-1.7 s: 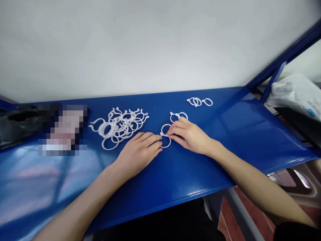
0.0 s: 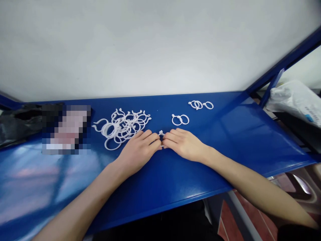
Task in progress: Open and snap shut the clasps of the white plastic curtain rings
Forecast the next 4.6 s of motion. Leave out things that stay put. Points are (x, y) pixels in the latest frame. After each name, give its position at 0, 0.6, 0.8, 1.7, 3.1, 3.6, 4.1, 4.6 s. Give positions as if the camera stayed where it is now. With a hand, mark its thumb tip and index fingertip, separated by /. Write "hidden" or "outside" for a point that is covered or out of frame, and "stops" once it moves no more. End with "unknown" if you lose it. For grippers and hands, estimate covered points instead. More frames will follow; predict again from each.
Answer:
pair of white curtain rings: (162, 139) (163, 141) (162, 139) (119, 115) hidden hidden hidden hidden
pair of white curtain rings: (181, 120) (181, 120) (181, 120) (181, 118) (162, 137) (119, 114) hidden hidden
left hand: (162, 146)/(157, 148) (160, 145)/(157, 150) (160, 143)/(157, 149) (120, 114)/(124, 109) (164, 147)/(160, 152) (126, 119)/(130, 119) (131, 120)/(134, 114) (137, 124)/(139, 122)
right hand: (164, 145)/(165, 145) (164, 147)/(168, 148) (164, 143)/(169, 146) (186, 121)/(185, 120) (167, 144)/(171, 148) (205, 108)/(204, 103) (202, 105)/(201, 106) (198, 109)/(196, 110)

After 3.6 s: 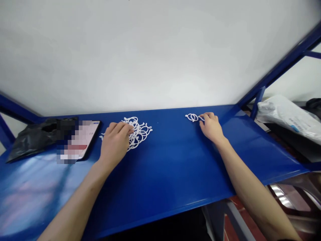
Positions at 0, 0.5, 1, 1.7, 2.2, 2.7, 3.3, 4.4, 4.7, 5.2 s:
bunch of three white curtain rings: (195, 118) (194, 117) (191, 118) (192, 118) (191, 116) (185, 116) (168, 139) (167, 142) (168, 143) (166, 140)
left hand: (131, 130)/(134, 131) (134, 131)/(137, 126) (139, 134)/(141, 133) (141, 136)/(143, 135) (141, 137)/(144, 136) (143, 138)/(147, 137) (156, 150)/(159, 148) (161, 153)/(163, 151) (161, 152)/(163, 144) (161, 150)/(162, 141)
right hand: (200, 120)/(199, 115) (196, 118)/(197, 119) (193, 121)/(192, 122) (197, 120)/(195, 119) (193, 120)/(193, 120) (184, 119)/(184, 121) (168, 146)/(170, 137) (169, 138)/(172, 139) (170, 139)/(171, 140) (168, 136)/(168, 137)

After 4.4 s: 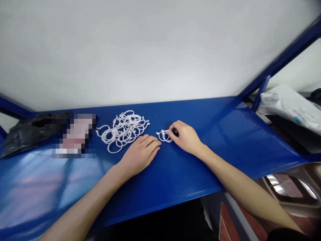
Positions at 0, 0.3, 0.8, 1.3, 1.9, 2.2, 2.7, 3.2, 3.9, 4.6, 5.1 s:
bunch of three white curtain rings: (166, 136) (166, 136) (164, 134) (162, 140) (157, 139) (158, 140) (157, 142) (154, 134) (123, 125) hidden hidden
left hand: (159, 147)/(162, 145) (159, 146)/(161, 138) (159, 144)/(160, 135) (156, 145)/(159, 146) (150, 141)/(154, 145) (153, 145)/(156, 145) (158, 148)/(156, 152) (153, 142)/(154, 144) (138, 133)/(139, 134) (134, 128)/(125, 128) (144, 136)/(146, 124)
right hand: (167, 131)/(170, 132) (168, 133)/(169, 134) (166, 130)/(167, 131) (163, 136)/(165, 138) (159, 147)/(160, 147) (162, 146)/(164, 148) (160, 148)/(164, 150) (159, 143)/(155, 141) (165, 133)/(164, 122) (166, 133)/(164, 126) (165, 133)/(164, 126)

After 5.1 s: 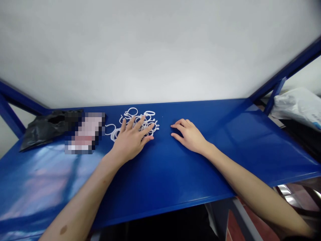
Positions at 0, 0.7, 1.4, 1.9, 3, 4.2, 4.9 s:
pile of white curtain rings: (133, 126) (137, 128) (138, 132) (136, 131) stops
white plastic curtain ring: hidden hidden hidden hidden (159, 135) (166, 143) (198, 120)
left hand: (151, 136)/(154, 125) (145, 129)/(136, 115) (156, 123)/(153, 118) (131, 129)/(127, 122) (153, 142)/(156, 143) (160, 141)/(161, 142) (155, 139)/(156, 140)
right hand: (172, 134)/(171, 127) (173, 134)/(171, 127) (172, 135)/(170, 128) (172, 135)/(170, 128) (170, 136)/(165, 133) (169, 143)/(165, 142) (193, 116)/(192, 115)

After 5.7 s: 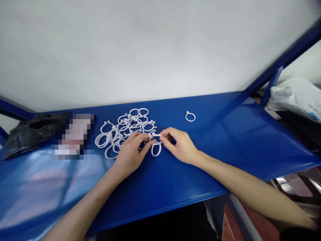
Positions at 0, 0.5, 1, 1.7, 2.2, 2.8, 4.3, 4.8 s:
white plastic curtain ring: (156, 137) (152, 145) (151, 145) (153, 137) (192, 113) stops
white plastic curtain ring: (156, 149) (156, 149) (156, 149) (151, 147) (149, 137) (153, 138) (195, 114) (194, 119)
left hand: (151, 141)/(151, 141) (149, 141)/(150, 147) (151, 141)/(150, 146) (160, 145)/(151, 139) (153, 143)/(153, 144) (157, 148)/(159, 149) (146, 135)/(148, 132) (150, 138)/(153, 136)
right hand: (161, 138)/(160, 138) (158, 147)/(155, 148) (159, 147)/(154, 147) (159, 140)/(156, 138) (193, 109)/(191, 109) (158, 142)/(159, 139) (194, 111)/(193, 108) (160, 141)/(160, 138)

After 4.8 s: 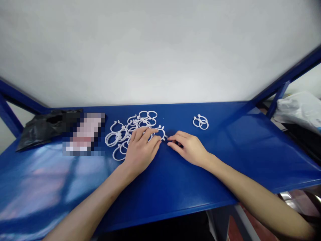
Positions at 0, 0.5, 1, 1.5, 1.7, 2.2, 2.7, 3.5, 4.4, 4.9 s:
white plastic curtain ring: (159, 135) (165, 143) (163, 147) (170, 139) (197, 119) (199, 121) stops
white plastic curtain ring: (159, 133) (159, 133) (159, 133) (159, 133) (162, 135) (163, 142) (166, 143) (179, 128) (195, 116) (195, 116)
left hand: (158, 140)/(161, 139) (167, 149)/(167, 149) (160, 143)/(162, 144) (166, 146)/(165, 136) (164, 146)/(166, 133) (159, 147)/(168, 140) (159, 142)/(160, 136) (157, 139)/(162, 132) (152, 138)/(157, 136) (144, 131)/(146, 130)
right hand: (169, 144)/(167, 141) (170, 142)/(168, 140) (170, 148)/(167, 148) (175, 136)/(171, 135) (200, 116)/(197, 115) (193, 118)/(192, 112) (171, 145)/(168, 137) (184, 123)/(180, 122) (200, 108)/(200, 111) (160, 126)/(154, 116)

